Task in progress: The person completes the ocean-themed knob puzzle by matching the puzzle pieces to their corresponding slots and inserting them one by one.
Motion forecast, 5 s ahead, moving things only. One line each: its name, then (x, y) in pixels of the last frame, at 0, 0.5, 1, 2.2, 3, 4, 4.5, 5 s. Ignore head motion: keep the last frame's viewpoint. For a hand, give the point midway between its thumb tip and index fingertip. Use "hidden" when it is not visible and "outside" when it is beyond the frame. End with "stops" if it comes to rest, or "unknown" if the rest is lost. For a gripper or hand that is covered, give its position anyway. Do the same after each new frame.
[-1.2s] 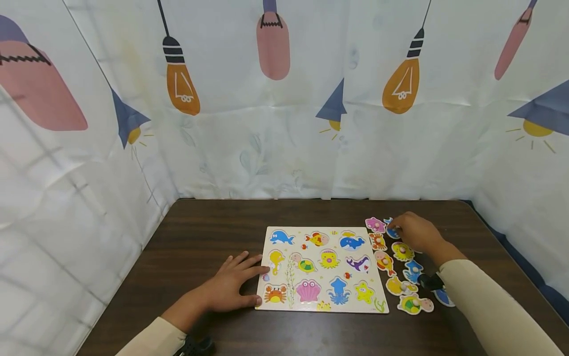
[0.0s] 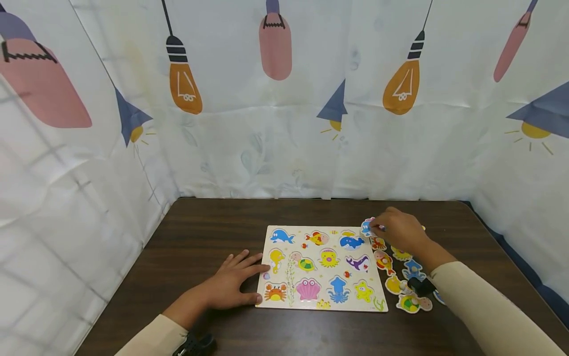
light blue dolphin puzzle piece: (369, 228) (348, 230) (338, 231) (309, 234) (296, 236) (282, 236) stops
right hand: (366, 233) (343, 234) (330, 234) (302, 236) (287, 238) (275, 237) (269, 238) (268, 238)

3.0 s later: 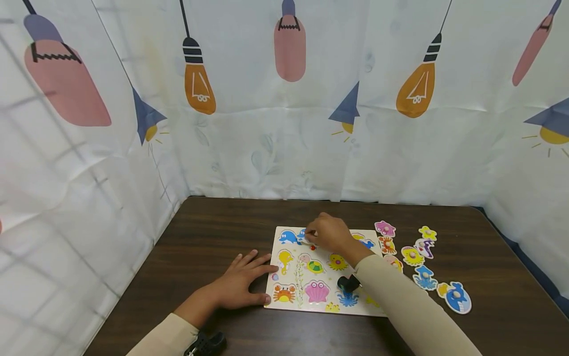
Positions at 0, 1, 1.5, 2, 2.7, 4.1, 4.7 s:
light blue dolphin puzzle piece: (305, 237) (291, 237) stops
right hand: (296, 239) (284, 238) (278, 239) (277, 239) (282, 240) (334, 255) (357, 262)

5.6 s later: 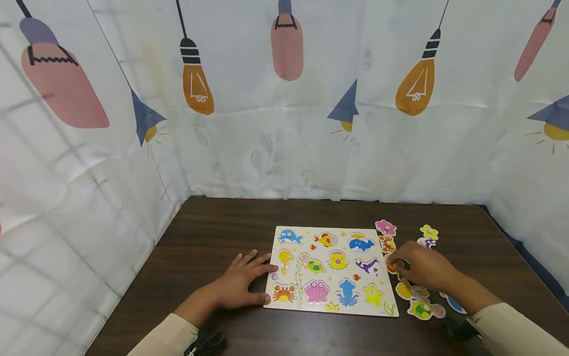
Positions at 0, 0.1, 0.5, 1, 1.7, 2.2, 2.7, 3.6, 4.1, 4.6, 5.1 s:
red and yellow fish puzzle piece: (393, 265) (393, 265) (393, 263) (390, 261) (372, 253) (360, 248) (352, 245) (337, 241) (331, 240) (325, 239) (325, 239)
right hand: (384, 271) (385, 271) (388, 275) (387, 269) (366, 258) (352, 253) (346, 249) (330, 244) (322, 243) (317, 243) (314, 243)

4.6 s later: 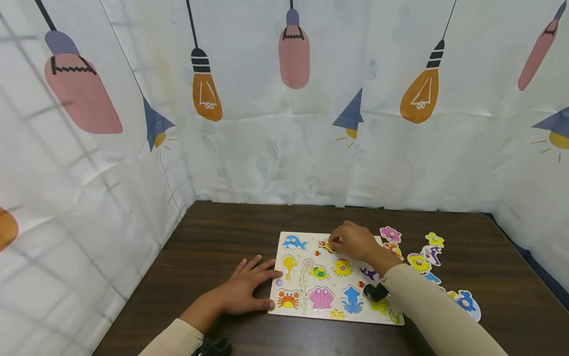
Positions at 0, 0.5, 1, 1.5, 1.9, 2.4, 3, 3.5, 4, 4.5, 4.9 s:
right hand: (321, 249) (319, 249) (320, 251) (324, 252) (342, 254) (365, 258) (392, 264) (417, 273) (436, 285) (455, 304) (460, 309)

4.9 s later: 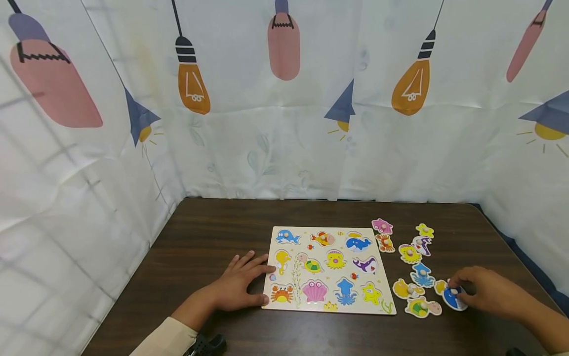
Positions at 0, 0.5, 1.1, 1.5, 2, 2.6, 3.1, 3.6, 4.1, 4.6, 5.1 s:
blue whale puzzle piece with yellow spout: (453, 295) (453, 291) (443, 274) (425, 267) (409, 259) (395, 255) (386, 251) (377, 247) (368, 246) (359, 243) (356, 242)
right hand: (449, 297) (448, 295) (442, 280) (426, 274) (407, 268) (391, 262) (382, 257) (373, 253) (364, 251) (354, 248) (350, 247)

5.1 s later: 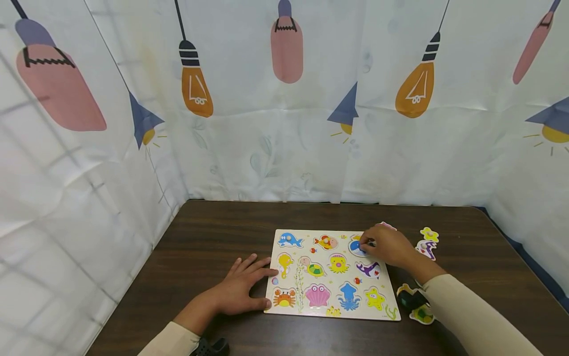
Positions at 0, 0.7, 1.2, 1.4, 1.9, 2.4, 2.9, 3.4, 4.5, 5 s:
yellow seahorse puzzle piece: (405, 292) (405, 292) (405, 292) (405, 292) (405, 292) (405, 292) (413, 294) (407, 279) (399, 276) (396, 274)
right hand: (353, 251) (352, 251) (361, 253) (369, 257) (384, 270) (396, 289) (403, 299) (397, 286) (393, 285) (388, 282)

